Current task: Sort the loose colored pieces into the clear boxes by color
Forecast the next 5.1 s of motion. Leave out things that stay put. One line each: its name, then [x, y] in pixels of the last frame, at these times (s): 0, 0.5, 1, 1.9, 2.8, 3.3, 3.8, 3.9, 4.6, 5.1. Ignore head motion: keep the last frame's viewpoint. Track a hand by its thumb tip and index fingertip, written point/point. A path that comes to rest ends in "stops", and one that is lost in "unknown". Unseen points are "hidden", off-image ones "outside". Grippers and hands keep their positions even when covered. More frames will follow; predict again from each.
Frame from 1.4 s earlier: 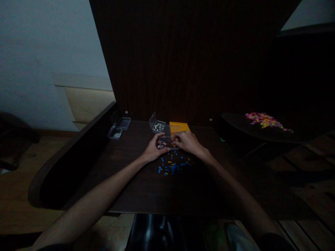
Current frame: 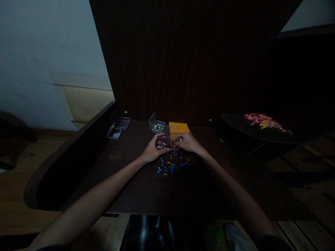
right hand: [177, 143]/[173, 142] [176, 148]/[168, 149] [166, 164]/[160, 164] [162, 169]/[159, 167] [166, 144]/[165, 144] [168, 142]/[166, 141] [165, 162]/[160, 163] stops

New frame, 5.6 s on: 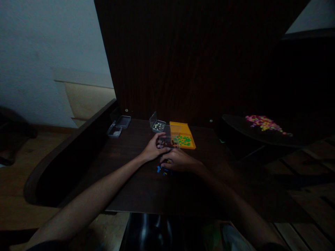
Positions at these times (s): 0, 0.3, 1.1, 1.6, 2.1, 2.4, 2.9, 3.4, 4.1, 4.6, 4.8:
right hand: [163, 165]/[160, 165] [164, 164]/[161, 165] [165, 161]/[162, 162] [167, 163]/[163, 164] [168, 165]/[167, 164] [166, 165]/[161, 163] [164, 166]/[158, 163] [165, 164]/[160, 162] [162, 167]/[160, 167] [169, 161]/[165, 162] [169, 164]/[166, 165]

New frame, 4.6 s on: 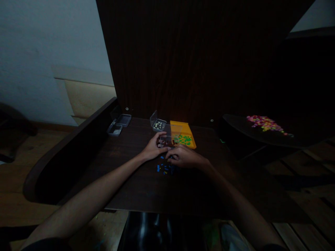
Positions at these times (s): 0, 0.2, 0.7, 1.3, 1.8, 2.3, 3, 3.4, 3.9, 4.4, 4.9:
right hand: [169, 160]/[165, 161] [169, 164]/[166, 164] [162, 160]/[161, 159] [164, 160]/[162, 160] [162, 162]/[160, 159] [160, 160]/[159, 159] [159, 159]/[160, 158] [164, 157]/[163, 155] [172, 140]/[171, 139] [171, 141]/[170, 141] [174, 138]/[171, 139]

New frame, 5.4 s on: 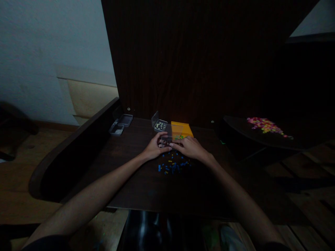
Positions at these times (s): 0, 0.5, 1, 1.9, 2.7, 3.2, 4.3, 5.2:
right hand: [171, 144]/[171, 144] [171, 148]/[171, 145] [162, 165]/[161, 162] [161, 167]/[156, 161] [157, 168]/[155, 167] [159, 166]/[156, 167] [170, 144]/[169, 144] [169, 143]/[167, 144]

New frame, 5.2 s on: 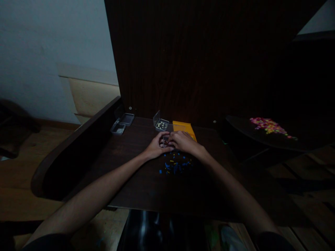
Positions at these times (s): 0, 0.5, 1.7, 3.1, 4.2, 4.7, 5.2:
right hand: [171, 143]/[168, 144] [175, 140]/[168, 140] [180, 144]/[175, 144] [185, 169]/[182, 168] [183, 158]/[182, 157] [189, 155]/[185, 149] [188, 149]/[186, 145]

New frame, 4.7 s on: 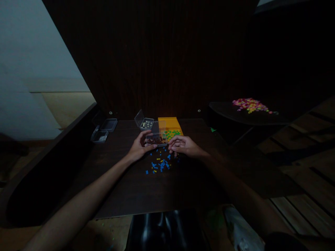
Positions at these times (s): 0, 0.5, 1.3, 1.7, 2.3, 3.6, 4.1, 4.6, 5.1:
clear hinged plastic box with brown pieces: [155, 138] [157, 138] [163, 144] [165, 145] [165, 145] [163, 143] [163, 143] [158, 141] [159, 141]
left hand: [156, 147]/[151, 133] [157, 148]/[152, 133] [164, 154]/[158, 137] [167, 156]/[160, 138] [167, 156]/[160, 138] [164, 153]/[158, 137] [164, 152]/[157, 136] [160, 149]/[153, 134] [161, 150]/[154, 135]
right hand: [172, 150]/[170, 145] [171, 144]/[170, 140] [172, 141]/[172, 138] [172, 142]/[170, 144] [172, 145]/[168, 144] [168, 154]/[168, 144] [169, 153]/[171, 146] [174, 163]/[172, 160] [170, 161]/[170, 160]

